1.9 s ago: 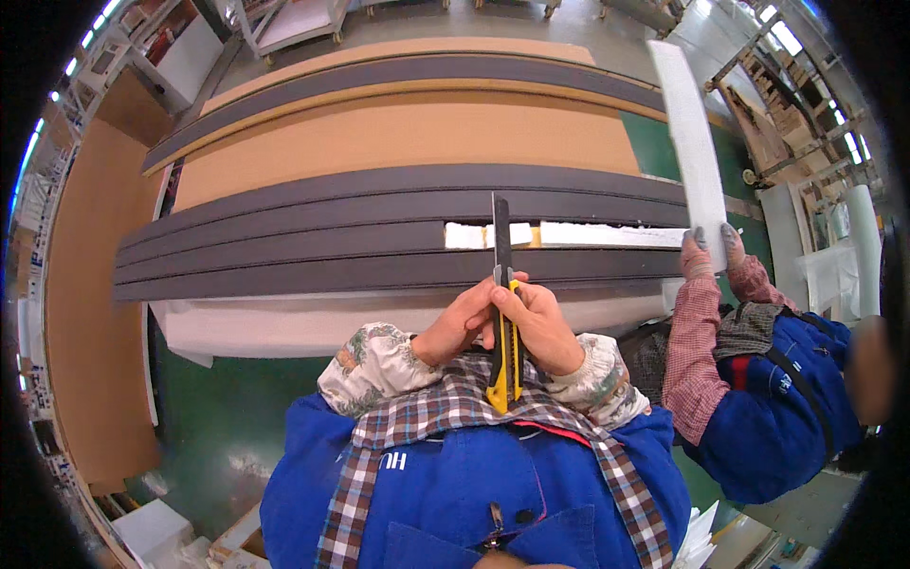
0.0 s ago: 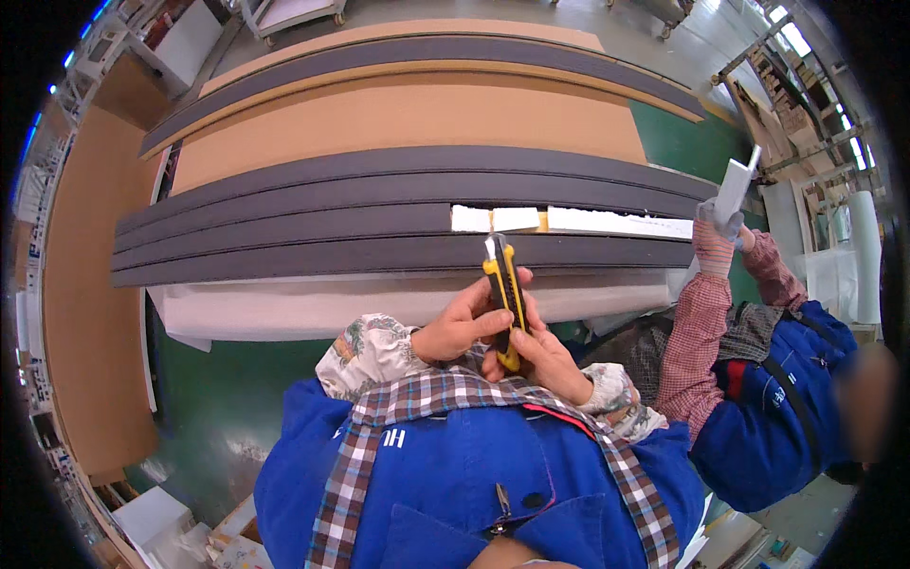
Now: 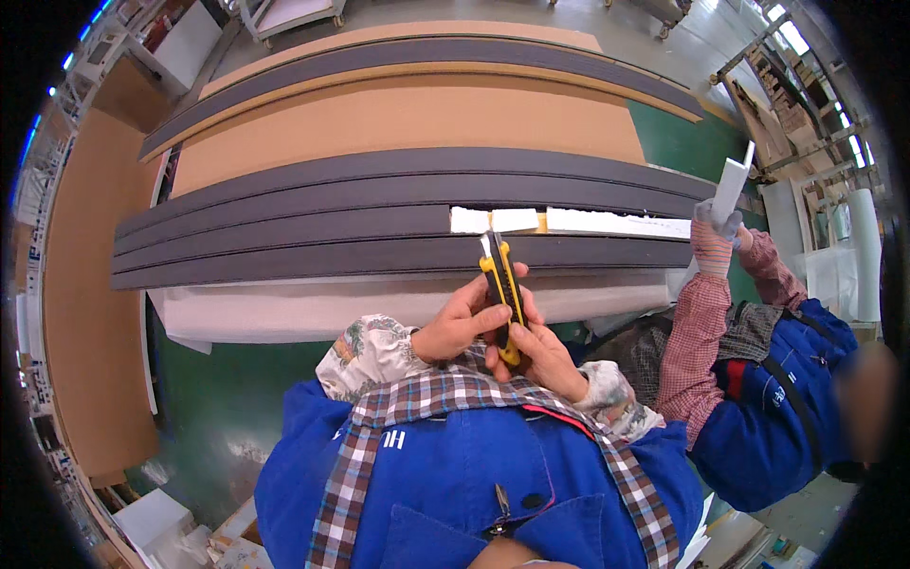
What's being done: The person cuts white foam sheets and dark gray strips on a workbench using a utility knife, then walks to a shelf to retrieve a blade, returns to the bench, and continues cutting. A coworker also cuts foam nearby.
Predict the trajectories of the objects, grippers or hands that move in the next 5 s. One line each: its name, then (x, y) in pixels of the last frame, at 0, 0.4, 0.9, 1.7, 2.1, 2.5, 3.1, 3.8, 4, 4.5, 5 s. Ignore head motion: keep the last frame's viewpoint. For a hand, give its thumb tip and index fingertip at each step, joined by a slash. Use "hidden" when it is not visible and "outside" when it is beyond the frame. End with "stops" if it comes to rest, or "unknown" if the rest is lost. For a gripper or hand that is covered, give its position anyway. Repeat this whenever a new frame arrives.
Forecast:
yellow and black utility knife: (502, 296) (512, 262) (526, 242) (528, 195) (537, 162) (537, 258) (537, 258) hidden hidden hidden hidden
black snap-off blade: hidden hidden hidden (557, 268) (582, 268) (500, 295) (245, 492) (199, 541) (184, 551) (157, 546) (141, 542)
left hand: (509, 312)/(526, 272) (509, 272)/(519, 244) (517, 248)/(524, 225) (518, 178)/(527, 184) (533, 171)/(515, 156) (476, 298)/(484, 287) (248, 502)/(255, 498) (197, 540)/(198, 535) (184, 550)/(182, 546) (159, 547)/(157, 545) (138, 540)/(139, 540)
right hand: (513, 331)/(489, 323) (523, 297)/(498, 307) (538, 279)/(515, 285) (570, 297)/(559, 297) (591, 297)/(583, 296) (511, 329)/(511, 335) (259, 485)/(263, 486) (192, 534)/(196, 534) (179, 544)/(182, 545) (157, 543)/(158, 545) (140, 538)/(141, 539)

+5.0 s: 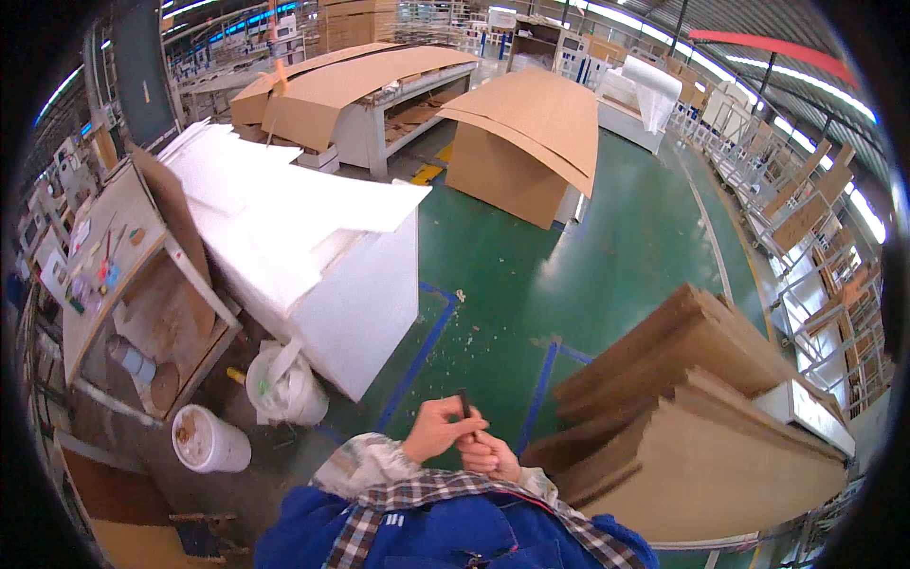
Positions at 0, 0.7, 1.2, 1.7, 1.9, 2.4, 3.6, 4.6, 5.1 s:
black snap-off blade: (465, 410) (525, 145) (459, 101) (415, 93) (415, 82) hidden (496, 57) (534, 44) (539, 41)
left hand: (481, 423)/(479, 423) (524, 139)/(528, 142) (459, 100)/(458, 102) (415, 91)/(413, 94) (416, 83)/(413, 84) (431, 81)/(432, 81) (497, 57)/(496, 58) (533, 45)/(532, 45) (543, 40)/(543, 39)
right hand: (481, 429)/(475, 441) (521, 159)/(526, 158) (479, 117)/(474, 115) (461, 79)/(457, 79) (467, 78)/(462, 78) (467, 74)/(464, 74) (511, 60)/(509, 60) (540, 57)/(538, 57) (546, 49)/(545, 49)

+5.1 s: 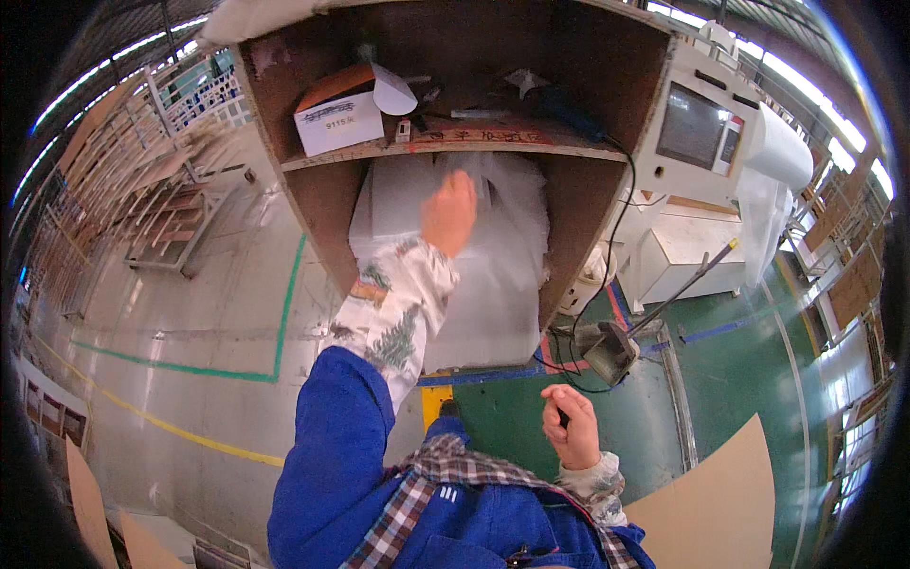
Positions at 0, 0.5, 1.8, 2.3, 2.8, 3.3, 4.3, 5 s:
black snap-off blade: (458, 309) (438, 150) (490, 172) (505, 179) (526, 177) (535, 176) (539, 146) (539, 104)
clear plastic blade case: (478, 114) (478, 114) (478, 114) (478, 114) (478, 114) (478, 114) (536, 121) (568, 137)
left hand: (463, 189)/(456, 190) (435, 166)/(435, 160) (482, 182)/(478, 173) (499, 186)/(493, 179) (519, 185)/(513, 173) (527, 180)/(523, 171) (535, 145)/(535, 162) (569, 132)/(559, 106)
right hand: (561, 391)/(548, 394) (582, 212)/(571, 216) (501, 148)/(499, 139) (518, 155)/(515, 144) (540, 156)/(540, 145) (551, 155)/(555, 144) (552, 123)/(555, 118) (576, 137)/(577, 125)

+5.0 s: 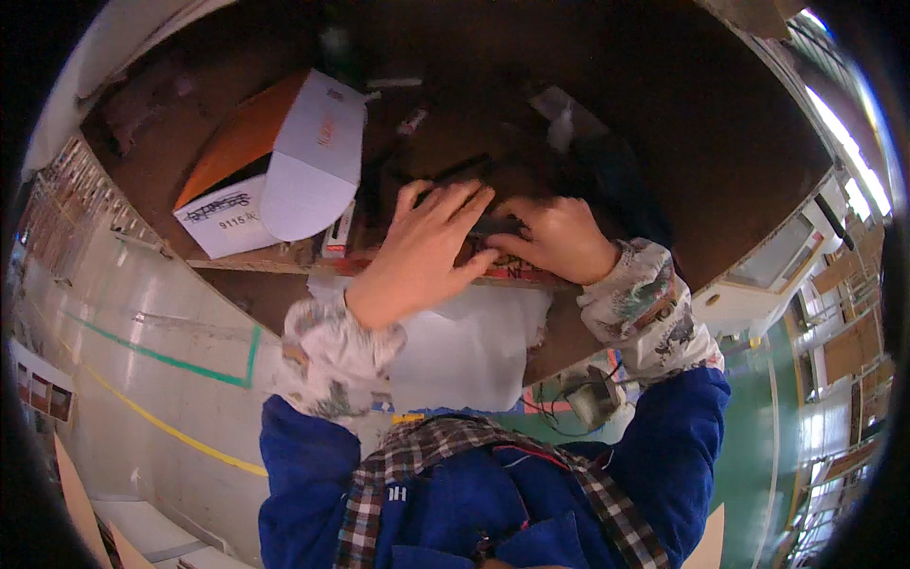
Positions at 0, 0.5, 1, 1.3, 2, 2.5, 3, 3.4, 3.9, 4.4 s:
clear plastic blade case: (491, 226) (506, 241) (493, 246) (496, 251) (509, 241) (499, 237) (495, 219) (504, 185) (547, 136) hidden
left hand: (476, 240)/(468, 191) (483, 247)/(487, 226) (497, 256)/(501, 230) (489, 261)/(498, 233) (492, 253)/(494, 226) (489, 250)/(488, 219) (483, 232)/(477, 204) (503, 202)/(493, 184) (501, 180)/(495, 184) (501, 173)/(503, 178)
right hand: (495, 239)/(505, 213) (559, 256)/(557, 235) (546, 276)/(547, 250) (544, 262)/(551, 252) (545, 238)/(560, 231) (537, 240)/(551, 238) (557, 217)/(564, 213) (568, 165)/(577, 157) (577, 112)/(580, 107) (539, 135)/(548, 123)

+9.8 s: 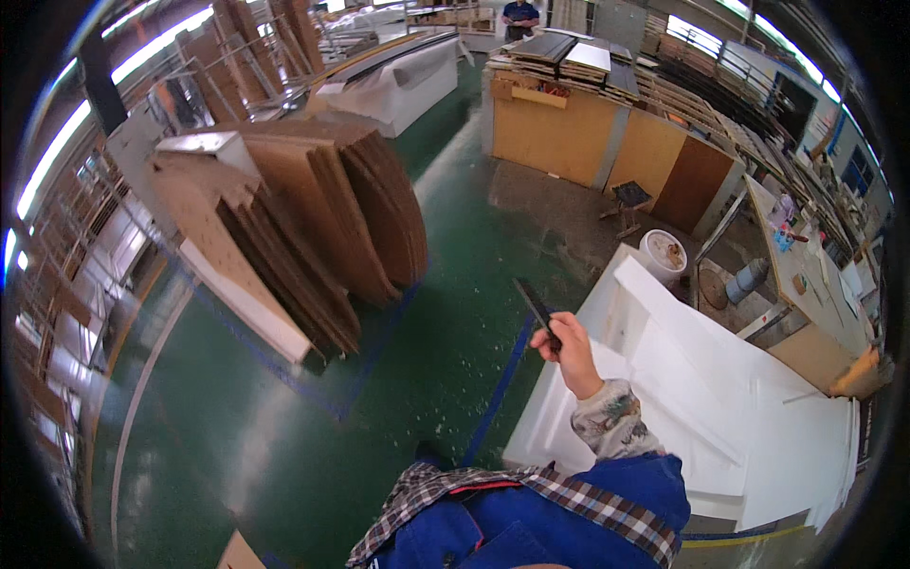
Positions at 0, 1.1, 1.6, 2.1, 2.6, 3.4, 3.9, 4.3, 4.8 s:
black snap-off blade: (535, 307) (494, 89) (470, 70) (447, 51) (461, 44) (494, 28) (508, 29) (505, 26) (495, 27)
left hand: (374, 511)/(365, 510) (483, 93)/(490, 99) (473, 72)/(475, 75) (452, 54)/(452, 55) (463, 44)/(462, 46) (481, 33)/(483, 36) (492, 24)/(492, 29) (489, 24)/(489, 26) (484, 21)/(486, 23)
right hand: (555, 320)/(547, 320) (501, 90)/(500, 89) (477, 70)/(477, 69) (454, 51)/(453, 50) (466, 44)/(465, 46) (495, 29)/(494, 30) (509, 30)/(508, 30) (508, 26)/(507, 28) (500, 26)/(499, 27)

